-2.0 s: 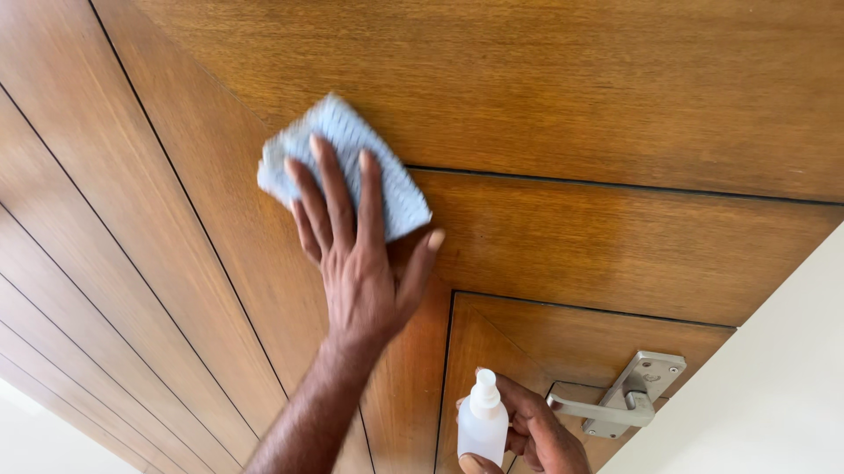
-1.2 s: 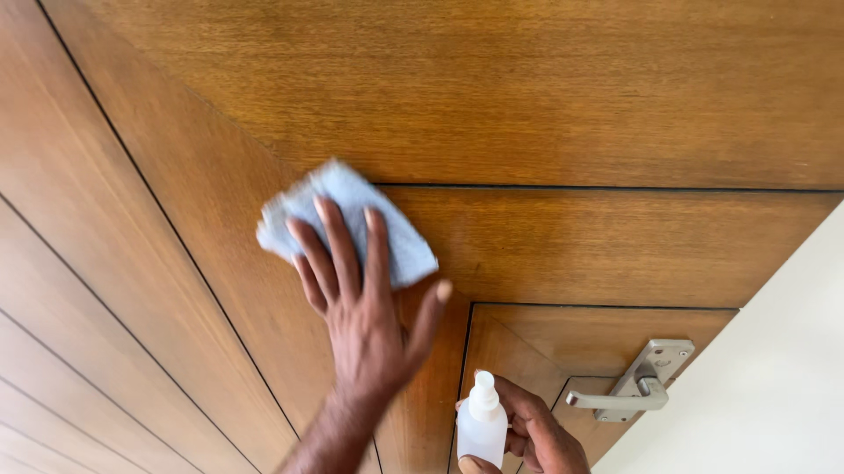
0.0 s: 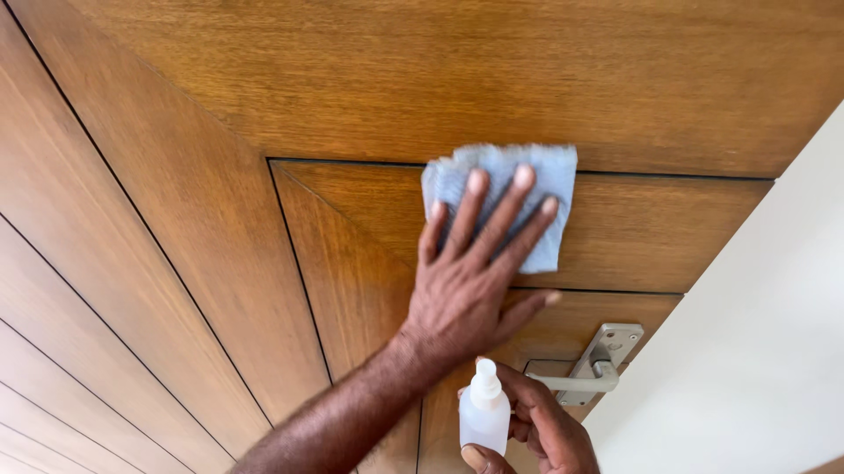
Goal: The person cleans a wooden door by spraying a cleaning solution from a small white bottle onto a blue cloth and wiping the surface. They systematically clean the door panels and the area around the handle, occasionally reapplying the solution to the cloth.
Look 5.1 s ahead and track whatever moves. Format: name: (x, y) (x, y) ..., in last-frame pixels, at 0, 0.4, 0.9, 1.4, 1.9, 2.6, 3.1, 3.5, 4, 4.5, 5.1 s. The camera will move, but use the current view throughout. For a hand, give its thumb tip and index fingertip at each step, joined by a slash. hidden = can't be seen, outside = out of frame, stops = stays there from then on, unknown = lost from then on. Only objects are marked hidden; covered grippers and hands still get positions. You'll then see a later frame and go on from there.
blue wavy-patterned cloth: (501, 207) (386, 196) (516, 141) (562, 267) (465, 164) (608, 129) (637, 263) (604, 126) (642, 263) (614, 192) (589, 207)
small white spray bottle: (484, 413) (525, 410) (549, 406) (570, 402) (575, 413) (603, 413) (603, 410) (606, 412) (600, 407) (647, 341) (613, 297)
left hand: (557, 303)/(550, 208) (489, 250)/(409, 179) (594, 240)/(557, 138) (625, 346)/(597, 257) (557, 229)/(491, 152) (673, 232)/(661, 124) (648, 353)/(685, 276) (671, 231)/(663, 125) (657, 351)/(687, 270) (695, 320)/(642, 205) (655, 319)/(598, 268)
right hand: (470, 447)/(492, 367) (514, 440)/(526, 361) (542, 435)/(549, 359) (563, 436)/(573, 365) (568, 442)/(569, 372) (594, 444)/(593, 372) (596, 438)/(598, 366) (600, 440)/(596, 369) (590, 436)/(596, 366) (640, 365)/(659, 309) (598, 330)/(648, 279)

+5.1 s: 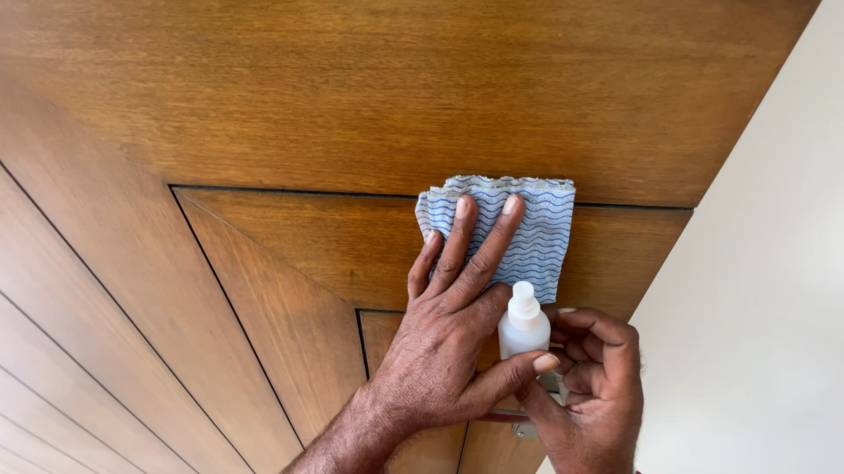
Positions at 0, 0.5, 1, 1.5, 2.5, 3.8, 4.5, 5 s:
blue wavy-patterned cloth: (498, 237) (495, 232) (484, 240) (500, 241) (493, 245) (541, 291) (649, 306) (490, 233)
small white spray bottle: (525, 332) (500, 331) (435, 341) (366, 374) (290, 318) (315, 342) (291, 380) (307, 385)
left hand: (553, 359)/(513, 300) (523, 357)/(497, 300) (450, 380)/(446, 312) (363, 381)/(374, 330) (301, 317)/(319, 257) (337, 353)/(361, 278) (306, 404)/(333, 328) (319, 400)/(332, 326)
right hand: (511, 367)/(567, 313) (534, 296)/(537, 260) (466, 293)/(486, 254) (447, 293)/(481, 245) (418, 297)/(477, 248) (534, 353)/(547, 307) (581, 358)/(626, 317) (394, 294)/(464, 232)

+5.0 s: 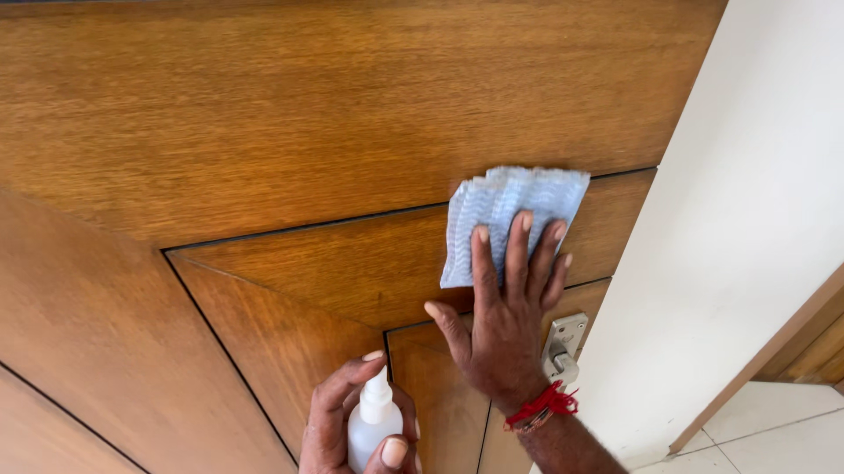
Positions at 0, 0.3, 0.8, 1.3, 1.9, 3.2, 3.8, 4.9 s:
blue wavy-patterned cloth: (512, 224) (620, 183) (539, 178) (503, 262) (534, 275) (572, 238) (515, 158) (319, 315)
small white spray bottle: (376, 425) (380, 428) (380, 423) (351, 426) (361, 440) (301, 429) (161, 450) outside
left hand: (399, 434)/(375, 358) (405, 434)/(374, 366) (406, 430)/(368, 360) (377, 432)/(342, 364) (387, 448)/(347, 376) (315, 432)/(278, 359) (179, 454)/(151, 374) outside/(88, 403)
right hand: (429, 306)/(487, 229) (521, 252)/(603, 189) (461, 267)/(527, 183) (429, 341)/(498, 262) (458, 340)/(530, 262) (493, 301)/(568, 237) (447, 239)/(530, 165) (234, 389)/(321, 302)

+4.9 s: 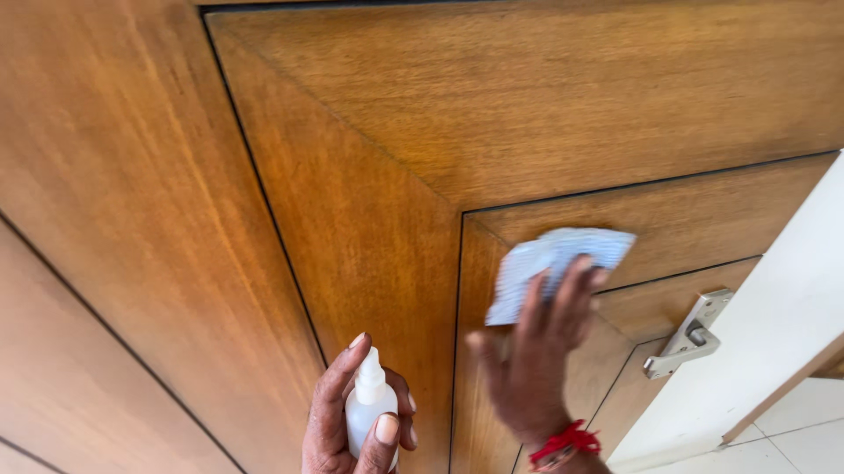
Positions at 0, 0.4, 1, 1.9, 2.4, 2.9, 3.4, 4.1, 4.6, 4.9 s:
blue wavy-patterned cloth: (554, 273) (697, 143) (604, 182) (806, 115) (591, 219) (749, 218) (766, 113) (680, 156) (645, 253) (709, 124)
small white spray bottle: (372, 411) (407, 395) (466, 363) (473, 359) (463, 362) (442, 371) (449, 368) (457, 366) stops
left hand: (393, 415)/(360, 343) (425, 403)/(386, 336) (485, 373)/(448, 308) (490, 368)/(455, 309) (480, 371)/(442, 311) (461, 376)/(421, 319) (468, 372)/(430, 315) (477, 374)/(438, 315) stops
right hand: (476, 337)/(548, 263) (600, 226)/(686, 142) (540, 272)/(590, 187) (709, 186)/(799, 118) (535, 306)/(576, 221) (678, 247)/(752, 210) (670, 189)/(758, 109) (597, 244)/(667, 163) (576, 317)/(640, 248) (625, 211)/(691, 129)

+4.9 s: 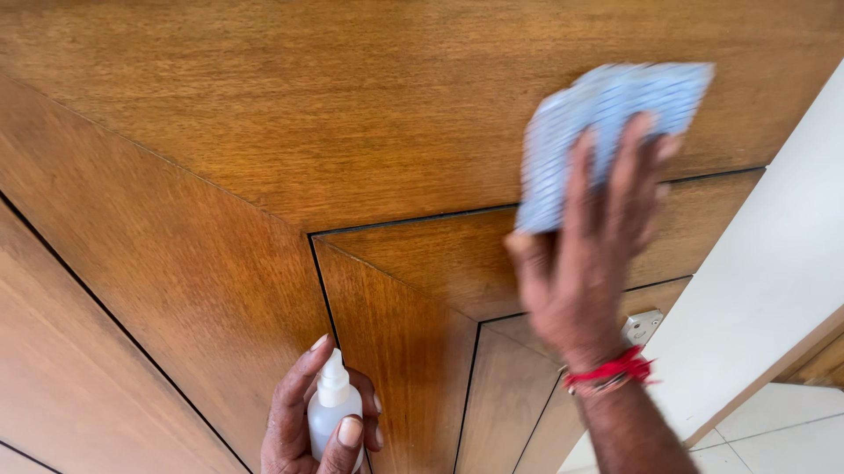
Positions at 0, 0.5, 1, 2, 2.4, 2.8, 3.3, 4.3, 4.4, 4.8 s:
blue wavy-patterned cloth: (609, 140) (516, 262) (658, 185) (355, 314) (445, 182) (283, 321) (405, 291) (259, 342) (222, 310) (406, 244)
small white spray bottle: (335, 411) (323, 414) (290, 431) outside outside outside outside outside outside outside
left hand: (355, 418)/(324, 348) (343, 421)/(309, 350) (311, 437)/(274, 367) outside/(165, 401) outside/(133, 419) outside/(121, 425) outside/(109, 436) outside/(114, 438) outside/(121, 437) outside/(131, 438)
right hand: (524, 234)/(594, 144) (438, 339)/(506, 256) (571, 244)/(653, 188) (279, 397)/(336, 305) (353, 274)/(448, 182) (205, 423)/(262, 324) (317, 359)/(412, 281) (186, 442)/(242, 338) (158, 426)/(198, 316) (315, 333)/(399, 243)

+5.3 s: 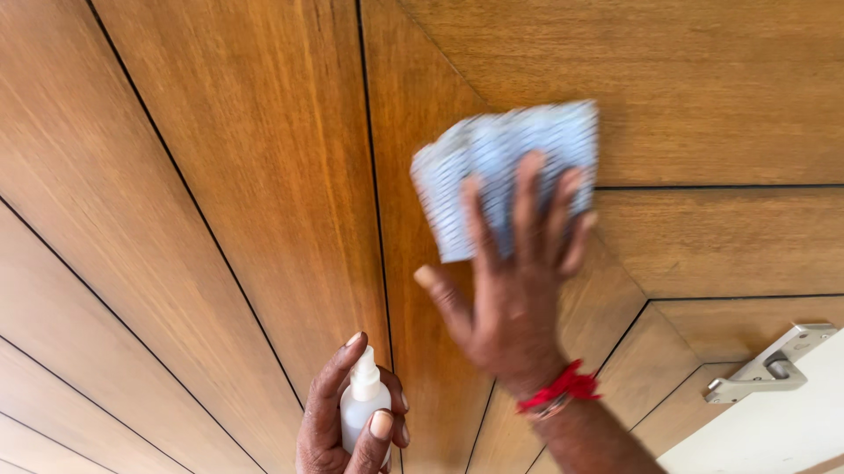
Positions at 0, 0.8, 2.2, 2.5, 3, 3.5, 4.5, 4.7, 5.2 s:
blue wavy-patterned cloth: (506, 175) (406, 179) (319, 278) (388, 154) (300, 272) (444, 232) (322, 294) (276, 230) (388, 290)
small white spray bottle: (365, 407) (247, 379) (199, 386) (199, 385) (190, 379) (173, 381) stops
left hand: (385, 413)/(358, 347) (261, 391)/(260, 321) (209, 396)/(216, 327) (211, 395)/(216, 327) (199, 391)/(206, 320) (183, 392)/(187, 323) (178, 394)/(186, 327) stops
right hand: (426, 278)/(483, 189) (328, 272)/(393, 186) (252, 350)/(308, 276) (312, 244)/(382, 155) (236, 339)/(285, 271) (359, 281)/(457, 230) (250, 345)/(315, 285) (217, 310)/(264, 228) (311, 328)/(399, 279)

